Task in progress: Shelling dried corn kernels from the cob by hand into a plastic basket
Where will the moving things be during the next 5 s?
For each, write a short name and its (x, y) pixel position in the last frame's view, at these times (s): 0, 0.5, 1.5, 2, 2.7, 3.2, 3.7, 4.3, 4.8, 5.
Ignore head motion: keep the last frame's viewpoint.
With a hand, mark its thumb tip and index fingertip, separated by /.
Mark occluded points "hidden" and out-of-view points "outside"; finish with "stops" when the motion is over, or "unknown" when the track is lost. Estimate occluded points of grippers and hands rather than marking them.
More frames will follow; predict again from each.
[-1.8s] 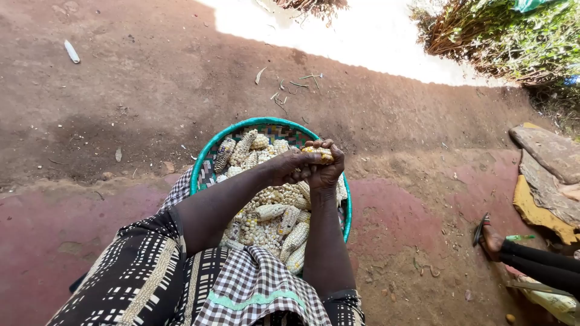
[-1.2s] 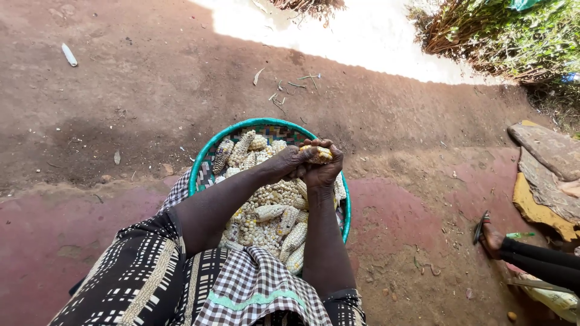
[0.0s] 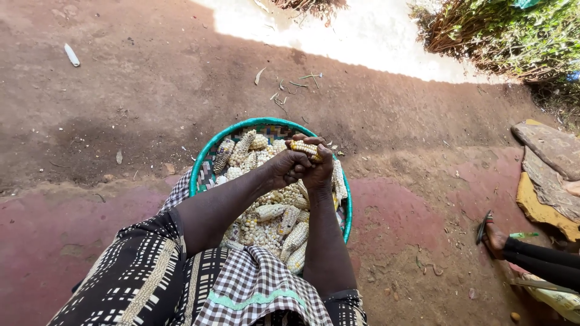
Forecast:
left hand: (311, 164)/(302, 161) (317, 154)/(307, 158) (315, 160)/(309, 162) (313, 165)/(309, 164) (313, 164)/(308, 163) (316, 146)/(314, 158) (319, 163)/(308, 163) (316, 166)/(309, 164) (317, 164)/(310, 162) (319, 163)/(313, 160)
right hand: (320, 146)/(307, 141) (319, 144)/(305, 142) (324, 143)/(307, 150) (324, 142)/(309, 149) (320, 142)/(306, 149) (334, 141)/(314, 147) (324, 140)/(309, 148) (324, 141)/(310, 149) (327, 141)/(312, 149) (329, 140)/(313, 146)

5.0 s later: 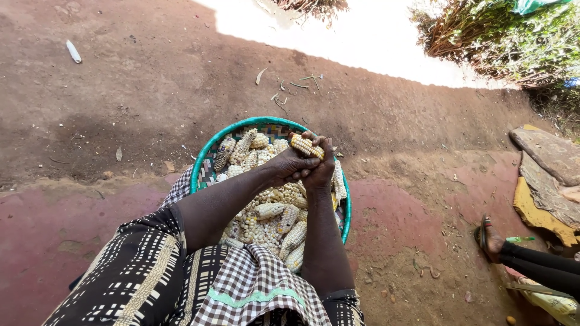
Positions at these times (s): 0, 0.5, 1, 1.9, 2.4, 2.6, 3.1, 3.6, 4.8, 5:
short yellow-white corn cob: (307, 147) (306, 145) (309, 148) (311, 151) (316, 151) (315, 153) (318, 156) (322, 153) (318, 151) (317, 150)
left hand: (320, 162)/(313, 159) (320, 157)/(318, 157) (313, 142)/(314, 158) (324, 145)/(315, 160) (318, 152)/(310, 163) (316, 161)/(312, 169) (318, 152)/(310, 167) (317, 147)/(315, 166) (303, 149)/(308, 155) (303, 149)/(309, 155)
right hand: (330, 139)/(314, 145) (323, 139)/(314, 144) (331, 140)/(317, 144) (327, 143)/(318, 143) (329, 143)/(322, 144) (327, 144)/(321, 146) (331, 146)/(326, 145) stops

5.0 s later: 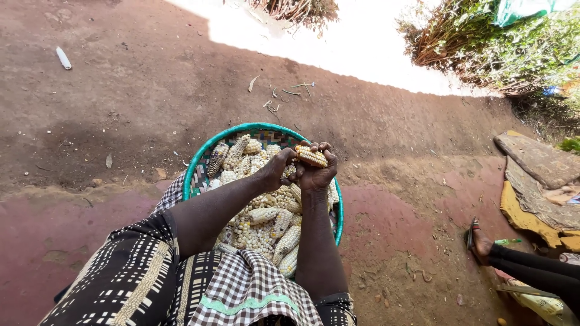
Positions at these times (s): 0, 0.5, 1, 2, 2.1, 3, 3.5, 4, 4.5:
left hand: (297, 155)/(303, 161) (296, 156)/(303, 163) (306, 154)/(309, 164) (310, 161)/(298, 164) (310, 162)/(300, 163) (309, 170)/(303, 170) (313, 160)/(305, 163) (317, 166)/(305, 164) (311, 165)/(308, 173)
right hand: (328, 151)/(323, 148) (327, 150)/(322, 149) (328, 150)/(323, 148) (326, 153)/(315, 150) (327, 152)/(315, 151) (324, 151)/(313, 151) (321, 151)/(310, 150) stops

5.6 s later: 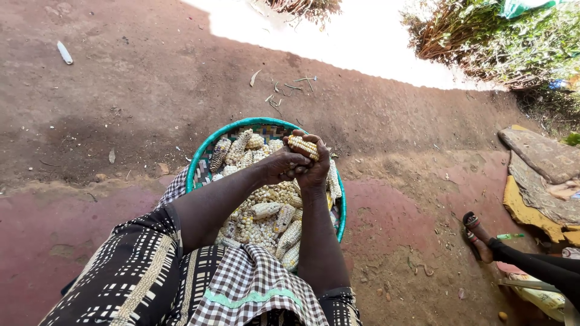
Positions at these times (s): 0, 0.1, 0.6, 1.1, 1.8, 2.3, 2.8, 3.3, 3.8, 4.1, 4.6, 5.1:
short yellow-white corn cob: (304, 147) (302, 145) (298, 147) (300, 142) (297, 144) (297, 145) (297, 144) (299, 140) (297, 147) (303, 150) (304, 157) (309, 158)
left hand: (311, 158)/(308, 162) (312, 151)/(309, 158) (308, 160)/(301, 162) (313, 152)/(308, 158) (311, 159)/(302, 159) (306, 161)/(301, 160) (307, 160)/(302, 162) (315, 147)/(310, 160) (309, 163)/(304, 164) (313, 171)/(313, 171) (327, 162)/(321, 165) (316, 176)/(312, 175)
right hand: (321, 143)/(306, 139) (323, 140)/(305, 135) (315, 141)/(301, 140) (324, 140)/(304, 134) (314, 141)/(303, 140) (313, 141)/(303, 139) (316, 140)/(302, 138) (317, 139)/(306, 130) (313, 145)/(301, 139) (320, 147)/(307, 141) (320, 151)/(308, 149) (326, 155)/(313, 152)

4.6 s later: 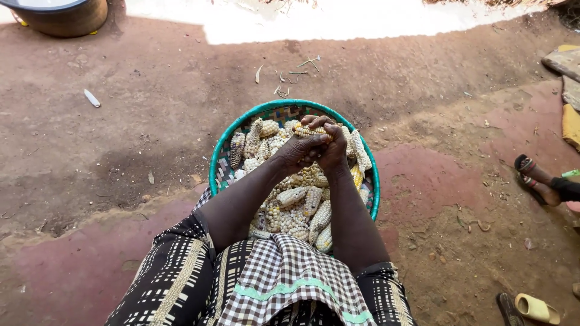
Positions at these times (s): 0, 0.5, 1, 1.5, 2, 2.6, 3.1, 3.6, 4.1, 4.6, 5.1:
short yellow-white corn cob: (312, 133) (317, 133) (308, 126) (318, 128) (319, 130) (322, 131) (319, 131) (325, 131) stops
left hand: (333, 131)/(329, 136) (328, 149)/(324, 148) (322, 125)/(317, 137) (324, 120)/(324, 136) (329, 129)/(324, 138) (327, 145)/(324, 145) (329, 137)/(322, 147) (330, 143)/(322, 149) (328, 141)/(324, 145) (329, 137)/(322, 149) (324, 126)/(321, 143)
right hand: (327, 124)/(315, 125) (333, 126)/(320, 126) (327, 115)/(312, 116) (332, 115)/(320, 118) (334, 120)/(324, 121) stops

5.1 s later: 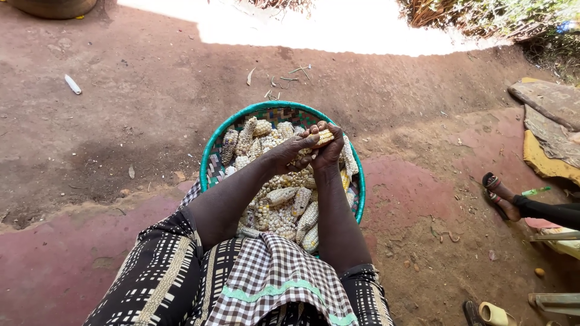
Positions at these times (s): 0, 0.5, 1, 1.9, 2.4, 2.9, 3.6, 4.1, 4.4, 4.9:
short yellow-white corn cob: (321, 139) (319, 140) (321, 141) (322, 142) (312, 135) (310, 132) (310, 135) (312, 136) (317, 135) (308, 132)
left hand: (321, 131)/(316, 148) (322, 153)/(313, 157) (324, 149)/(311, 157) (324, 159)/(316, 159) (312, 123)/(314, 148) (312, 125)/(314, 143) (319, 148)/(314, 147) (316, 148)/(312, 149) (321, 126)/(316, 138) (317, 128)/(312, 142)
right hand: (329, 123)/(320, 128) (328, 124)/(319, 130) (328, 124)/(321, 133) (331, 123)/(321, 132) (322, 123)/(316, 126) (323, 120)/(315, 123) (322, 121)/(314, 127) (325, 121)/(316, 126) (330, 122)/(321, 126) (328, 118)/(307, 119)

